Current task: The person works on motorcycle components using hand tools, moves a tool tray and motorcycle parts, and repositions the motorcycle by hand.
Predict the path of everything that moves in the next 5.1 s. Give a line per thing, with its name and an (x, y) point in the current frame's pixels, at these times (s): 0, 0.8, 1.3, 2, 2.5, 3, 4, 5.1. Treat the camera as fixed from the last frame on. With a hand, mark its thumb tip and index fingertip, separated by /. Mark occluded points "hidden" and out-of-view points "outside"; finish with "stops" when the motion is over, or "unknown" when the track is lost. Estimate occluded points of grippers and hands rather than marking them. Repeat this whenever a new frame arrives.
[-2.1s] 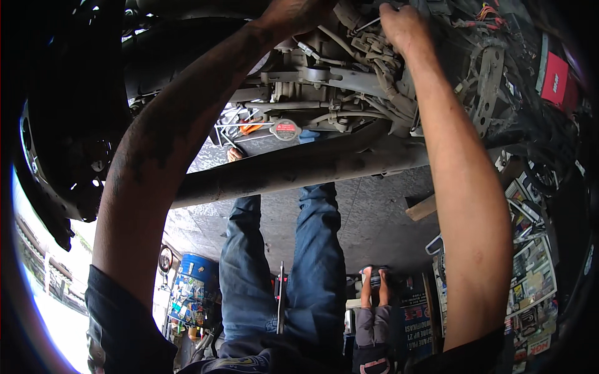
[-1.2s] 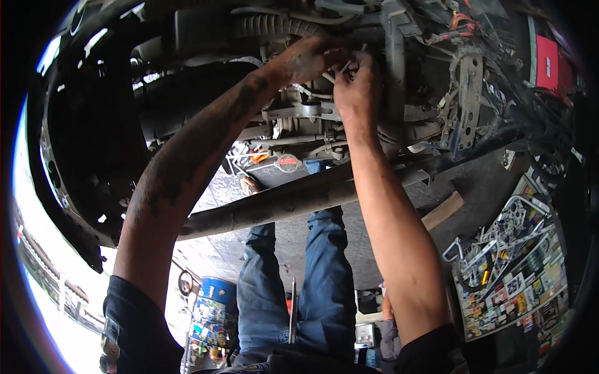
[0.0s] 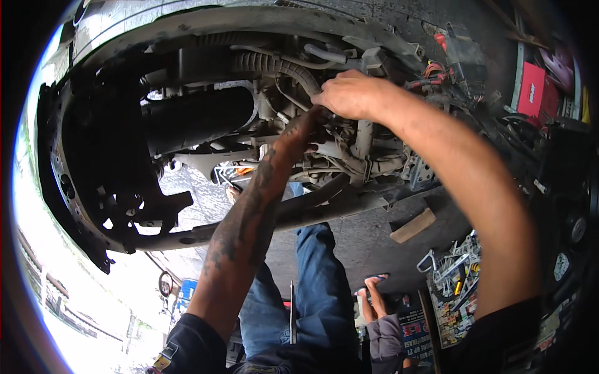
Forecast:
left hand: (320, 107)/(330, 120) (331, 103)/(340, 109) (335, 101)/(346, 103) (334, 100)/(345, 105) (337, 102)/(347, 104) (338, 104)/(347, 107) (335, 102)/(344, 102) (312, 96)/(310, 83)
right hand: (335, 101)/(332, 100) (334, 112)/(337, 104) (330, 114)/(337, 133) (357, 110)/(351, 101) (337, 106)/(337, 122) (342, 115)/(330, 106) (352, 115)/(340, 104) (341, 122)/(335, 114)

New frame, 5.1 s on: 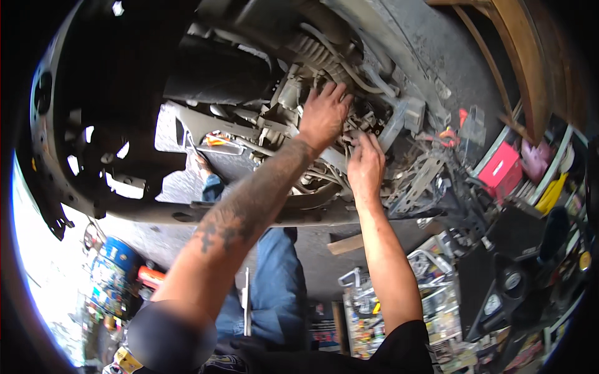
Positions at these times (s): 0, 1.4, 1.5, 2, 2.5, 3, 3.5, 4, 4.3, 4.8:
metal hex key: hidden hidden hidden hidden hidden (386, 120) (361, 113) (360, 111) (361, 118) (368, 106)
left hand: (341, 108)/(343, 95) (340, 112)/(351, 99) (338, 111)/(344, 99) (333, 103)/(347, 95) (336, 101)/(344, 97) (348, 106)/(343, 98) (333, 105)/(339, 98) (325, 104)/(339, 101) (324, 103)/(339, 100) (322, 100)/(339, 95)
right hand: (358, 142)/(355, 132) (306, 101)/(317, 107) (309, 100)/(325, 107) (328, 139)/(322, 132) (342, 140)/(335, 136) (378, 129)/(384, 131) (364, 127)/(372, 119) (363, 124)/(373, 120) (365, 125)/(377, 120) (367, 119)/(365, 115)

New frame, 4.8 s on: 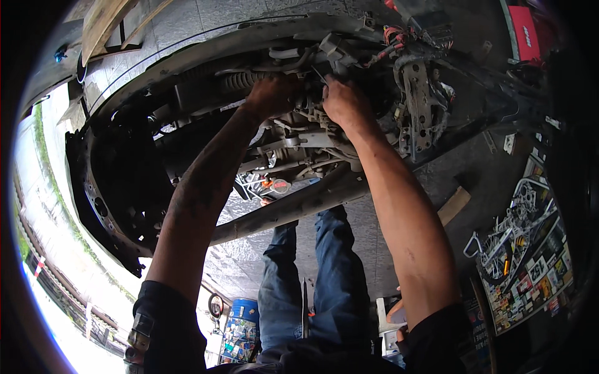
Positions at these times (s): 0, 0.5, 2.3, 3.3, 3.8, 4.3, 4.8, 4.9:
metal hex key: (319, 76) (285, 71) (411, 137) (371, 80) (373, 88) (377, 85) (380, 82) (387, 80)
left hand: (288, 101)/(299, 86) (287, 107)/(294, 95) (318, 98)/(312, 105) (314, 93)/(311, 100) (313, 86)/(312, 100) (310, 90)/(304, 108) (323, 107)/(311, 101) (322, 102)/(314, 99)
right hand: (325, 87)/(327, 84) (303, 81)/(300, 72) (403, 143)/(391, 142) (368, 84)/(373, 84) (366, 86)/(374, 94) (370, 87)/(374, 92) (374, 80)/(375, 82) (377, 81)/(380, 83)

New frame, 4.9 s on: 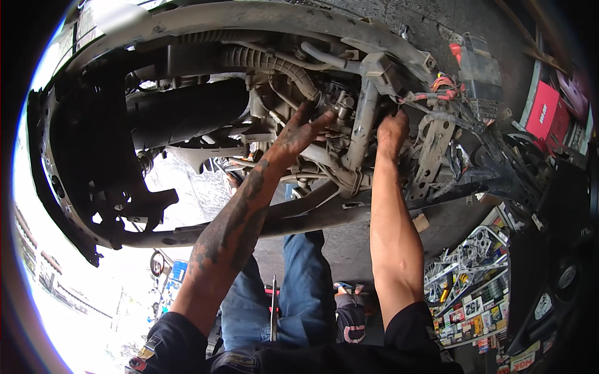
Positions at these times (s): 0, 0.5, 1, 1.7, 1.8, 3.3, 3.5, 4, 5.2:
metal hex key: (400, 108) (406, 111) (357, 172) (282, 256) (282, 254) (242, 167) (240, 162) (255, 158) (255, 164)
left hand: (333, 117)/(321, 104) (327, 110)/(327, 107) (337, 132)/(321, 114) (215, 245)/(218, 248) (203, 234)/(207, 239) (188, 183)/(189, 181) (184, 165)/(183, 163) (192, 156)/(192, 153) (203, 166)/(201, 164)
right hand: (390, 106)/(391, 107) (402, 112)/(394, 110) (405, 120)/(407, 120) (287, 259)/(284, 264) (273, 253)/(272, 258) (245, 174)/(248, 171) (237, 166)/(240, 164) (251, 162)/(255, 161) (252, 168)/(256, 169)

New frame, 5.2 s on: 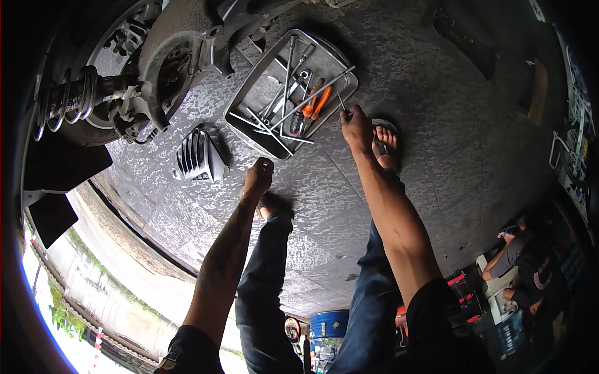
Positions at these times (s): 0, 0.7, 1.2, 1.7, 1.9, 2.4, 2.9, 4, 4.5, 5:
metal hex key: (342, 103) hidden hidden (438, 324) (445, 326) (454, 329) (460, 323) hidden hidden hidden
left hand: (271, 161)/(268, 162) (317, 207)/(313, 183) (412, 310)/(403, 314) (410, 352)/(401, 350) (425, 361)/(418, 357) (460, 326)/(454, 331) (436, 306)/(428, 306) (400, 329)/(399, 326) (397, 311)/(395, 308) (363, 315)/(366, 314)
right hand: (343, 111)/(348, 111) (340, 197)/(344, 194) (435, 308)/(429, 297) (432, 335)/(420, 330) (409, 352)/(405, 347) (449, 334)/(446, 330) (455, 326)/(455, 325) (456, 303)/(458, 300) (434, 298)/(435, 293) (457, 263)/(456, 258)

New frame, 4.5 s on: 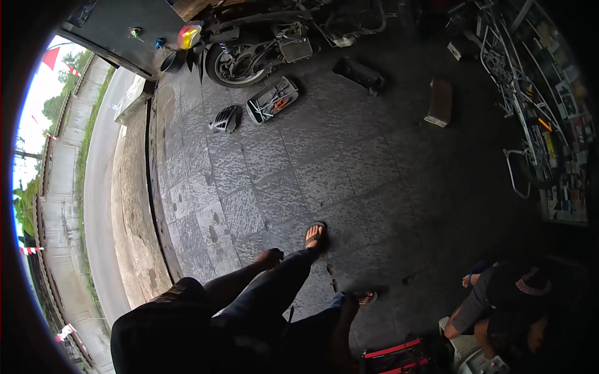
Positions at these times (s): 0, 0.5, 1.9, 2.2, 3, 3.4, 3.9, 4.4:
black plastic parts tray with bolts: (358, 75) (358, 75) (358, 75) (348, 77) (335, 69) (332, 66) (323, 58) hidden
left hand: (282, 259)/(282, 259) (248, 243)/(251, 249) (264, 102)/(262, 105) (266, 100)/(265, 103) (266, 96)/(264, 99) (263, 95)/(263, 97) (256, 92)/(257, 93) (254, 93)/(254, 93)
right hand: (345, 298)/(348, 292) (338, 191)/(341, 193) (372, 92)/(381, 99) (368, 93)/(380, 101) (351, 88)/(358, 92) (345, 84)/(353, 89) (318, 65)/(330, 69) (322, 82)/(327, 80)

